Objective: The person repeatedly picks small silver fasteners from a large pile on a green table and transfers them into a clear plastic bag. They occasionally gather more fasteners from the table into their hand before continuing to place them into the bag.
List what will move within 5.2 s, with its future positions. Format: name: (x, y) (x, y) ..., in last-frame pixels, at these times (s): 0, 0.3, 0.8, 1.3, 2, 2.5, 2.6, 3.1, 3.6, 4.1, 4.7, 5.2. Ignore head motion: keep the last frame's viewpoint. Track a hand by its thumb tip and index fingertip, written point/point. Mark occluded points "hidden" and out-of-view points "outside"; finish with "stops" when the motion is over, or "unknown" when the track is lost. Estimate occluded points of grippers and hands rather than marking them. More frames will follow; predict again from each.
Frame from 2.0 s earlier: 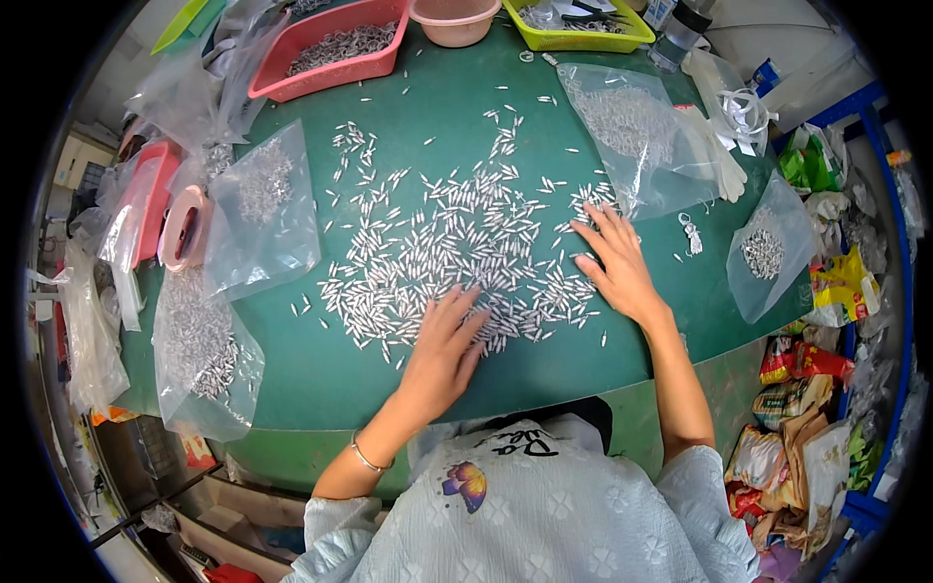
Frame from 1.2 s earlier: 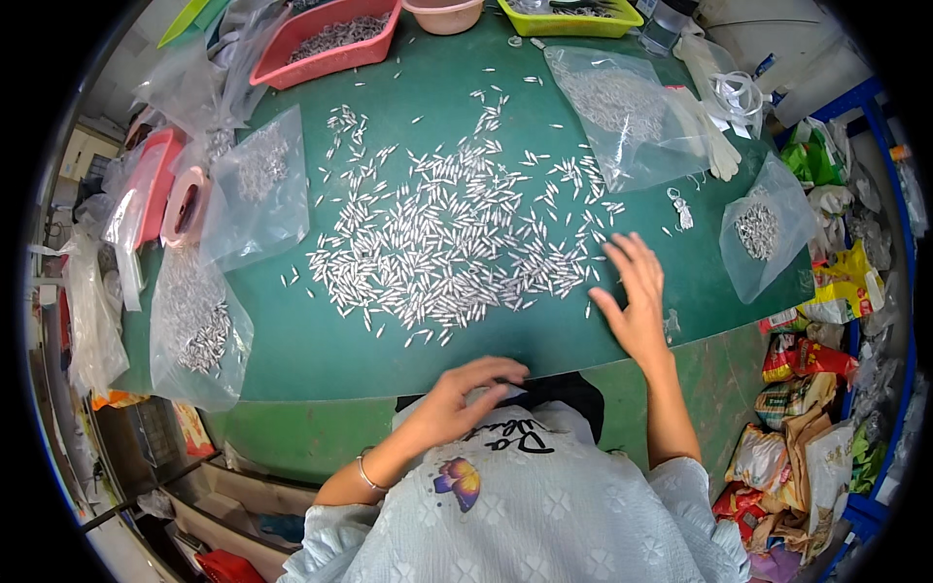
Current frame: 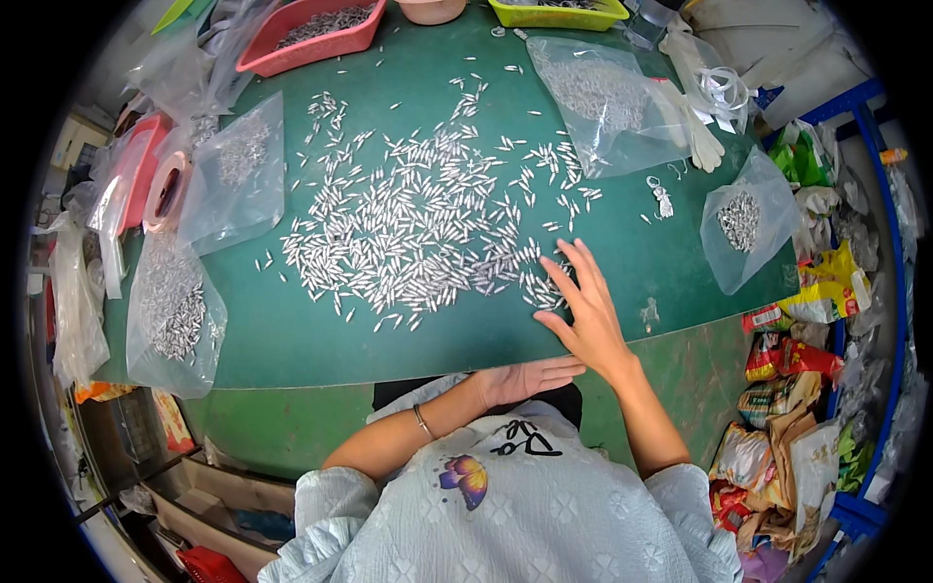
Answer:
handful of silver fasteners: (545, 289) (544, 295) (526, 322) (505, 352) (480, 386) (405, 392) (404, 391) (396, 392) (366, 406) hidden hidden (357, 418)
left hand: (534, 328)/(574, 345) (531, 326)/(571, 343) (526, 327)/(568, 341) (533, 338)/(569, 347) (498, 361)/(507, 378) (412, 369)/(412, 385) (410, 367)/(410, 383) (399, 364)/(399, 384) (364, 375)/(364, 394) (344, 375)/(347, 398) (344, 381)/(344, 404) (356, 382)/(357, 405)
right hand: (541, 311)/(546, 265) (535, 323)/(535, 274) (531, 352)/(519, 322) (534, 399)/(512, 380) (527, 382)/(522, 373) (456, 341)/(453, 315) (455, 340)/(453, 313) (454, 335)/(451, 312) (481, 292)/(482, 272) (470, 282)/(468, 259) (438, 305)/(434, 283) (524, 298)/(522, 281)

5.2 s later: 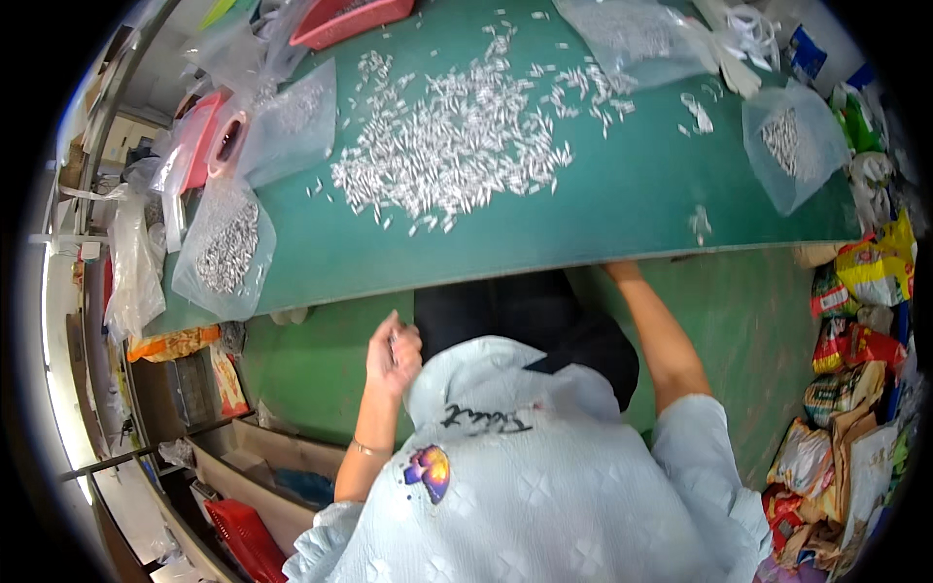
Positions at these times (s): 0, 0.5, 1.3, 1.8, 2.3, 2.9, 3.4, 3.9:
handful of silver fasteners: (392, 350) (524, 322) (544, 306) (548, 304) (520, 316) (486, 318) (363, 312) hidden
left hand: (395, 313)/(393, 335) (528, 296)/(557, 298) (539, 257)/(588, 275) (526, 258)/(564, 251) (508, 276)/(538, 271) (490, 296)/(513, 293) (352, 281)/(360, 280) (212, 261)/(208, 262)
right hand: (576, 243)/(573, 227) (545, 215)/(540, 176) (553, 224)/(544, 202) (556, 279)/(544, 260) (505, 299)/(490, 265) (543, 256)/(525, 240) (573, 205)/(555, 206) (540, 200)/(527, 198)

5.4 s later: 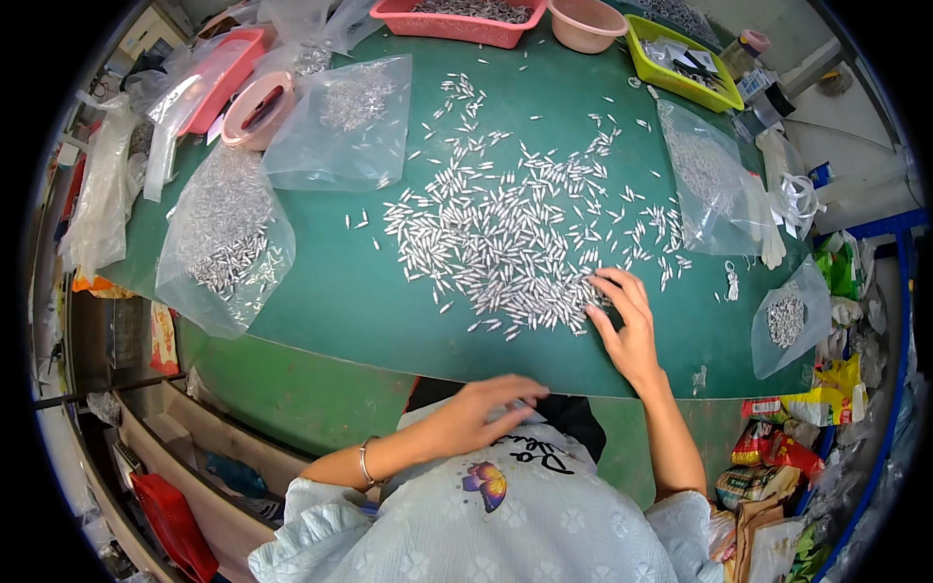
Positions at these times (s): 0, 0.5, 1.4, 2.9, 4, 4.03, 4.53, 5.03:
left hand: (524, 408)/(542, 384) (500, 368)/(510, 349) (519, 339)/(536, 314) (456, 352)/(472, 328) (489, 324)/(511, 308) (485, 323)/(506, 307) (323, 151)/(333, 142) (357, 174)/(341, 170)
right hand: (584, 314)/(589, 281) (630, 285)/(630, 276) (581, 323)/(585, 315) (592, 318)/(590, 309) (536, 315)/(532, 308) (538, 312)/(534, 305) (565, 299)/(560, 289) (572, 195)/(568, 179)

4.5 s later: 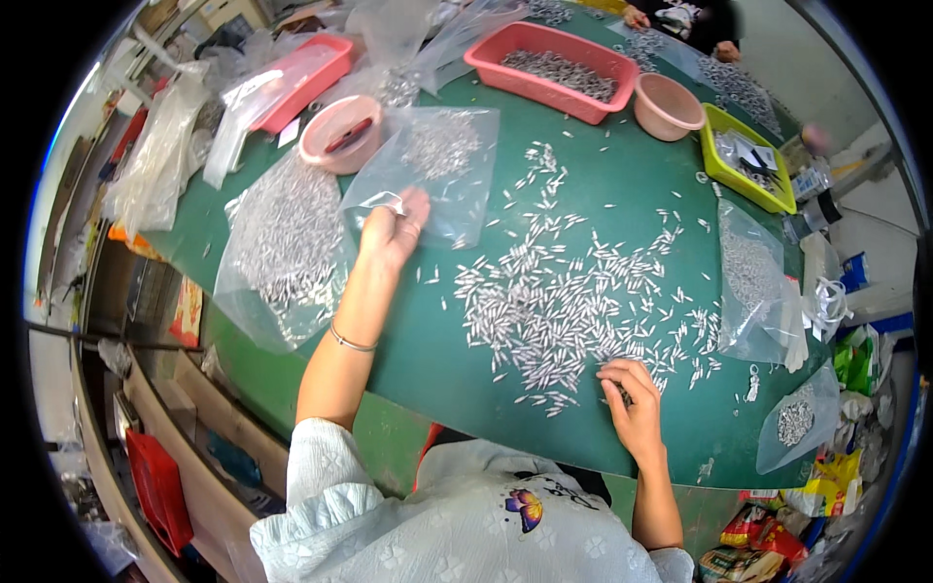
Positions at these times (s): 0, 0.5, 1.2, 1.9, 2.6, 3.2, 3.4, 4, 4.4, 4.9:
small clear plastic bag of fasteners: (432, 172) (432, 166) (428, 134) (429, 130) (426, 130) (425, 127) (429, 126) (427, 125) (447, 120) (455, 121)
handful of silver fasteners: hidden hidden hidden (549, 165) (568, 162) (552, 165) (535, 166) (504, 188) (421, 212) hidden
left hand: (406, 191)/(415, 182) (438, 226)/(421, 215) (402, 100)/(412, 98) (392, 106)/(405, 103) (393, 107)/(405, 103) (396, 103)/(410, 99) (399, 102)/(413, 97) (403, 99)/(418, 97) (426, 111)/(441, 109) (414, 112)/(427, 109)
right hand: (607, 385)/(605, 376) (633, 289)/(632, 273) (577, 156)/(569, 156) (545, 169)/(551, 168) (562, 140)/(558, 142) (536, 148)/(535, 154) (519, 143)/(508, 147) (483, 179)/(482, 177) (418, 175)/(396, 188) (421, 153)/(394, 145)

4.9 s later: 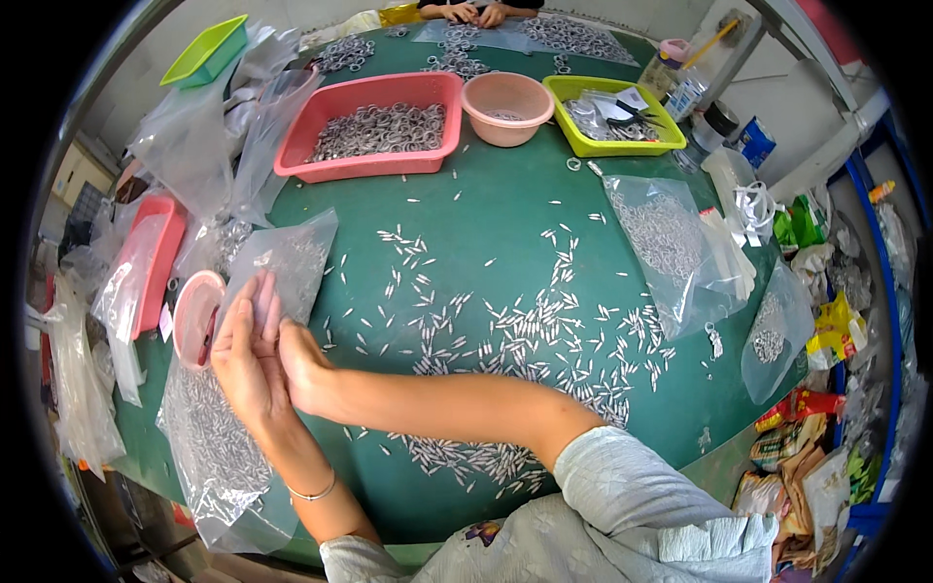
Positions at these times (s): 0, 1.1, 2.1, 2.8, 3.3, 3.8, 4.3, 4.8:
small clear plastic bag of fasteners: (284, 270) (282, 310) stops
pile of silver fasteners: (488, 391) (488, 391) (488, 391) (487, 395) (473, 403) (481, 400) (495, 404) (500, 401)
left hand: (238, 302)/(250, 282) (399, 389)/(373, 356) (452, 318)/(442, 291) (505, 448)/(516, 417) (481, 462)/(497, 448) (435, 463)/(425, 449) (446, 463)/(430, 442) (442, 455)/(429, 436)
right hand: (273, 321)/(246, 325) (569, 333)/(566, 319) (580, 318)/(578, 305) (593, 320)/(582, 324) (528, 428)/(514, 406) (540, 414)/(526, 393) (602, 432)/(595, 398) (598, 391)/(599, 366)

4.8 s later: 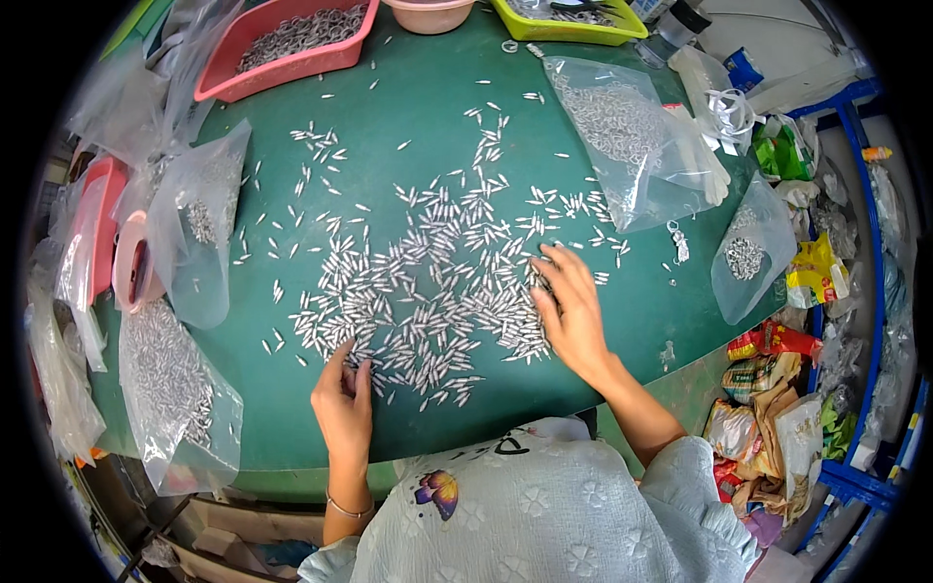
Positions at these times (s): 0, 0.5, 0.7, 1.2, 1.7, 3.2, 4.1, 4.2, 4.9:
small bunch of silver metal pieces: hidden hidden (487, 350) hidden hidden (550, 336) (544, 338) (545, 333) hidden
left hand: (365, 365)/(350, 343) (470, 365)/(469, 338) (480, 324)/(507, 316) (465, 341)/(472, 317) (485, 336)/(493, 313) (552, 316)/(567, 303) (549, 317)/(565, 306) (545, 309)/(563, 299) (548, 343)/(557, 321)
right hand: (539, 290)/(540, 261) (574, 225)/(576, 220) (528, 320)/(525, 313) (634, 219)/(637, 191) (615, 211)/(622, 194) (635, 190)/(654, 202) (592, 238)/(601, 233) (568, 294)/(574, 288) (602, 241)/(610, 235)

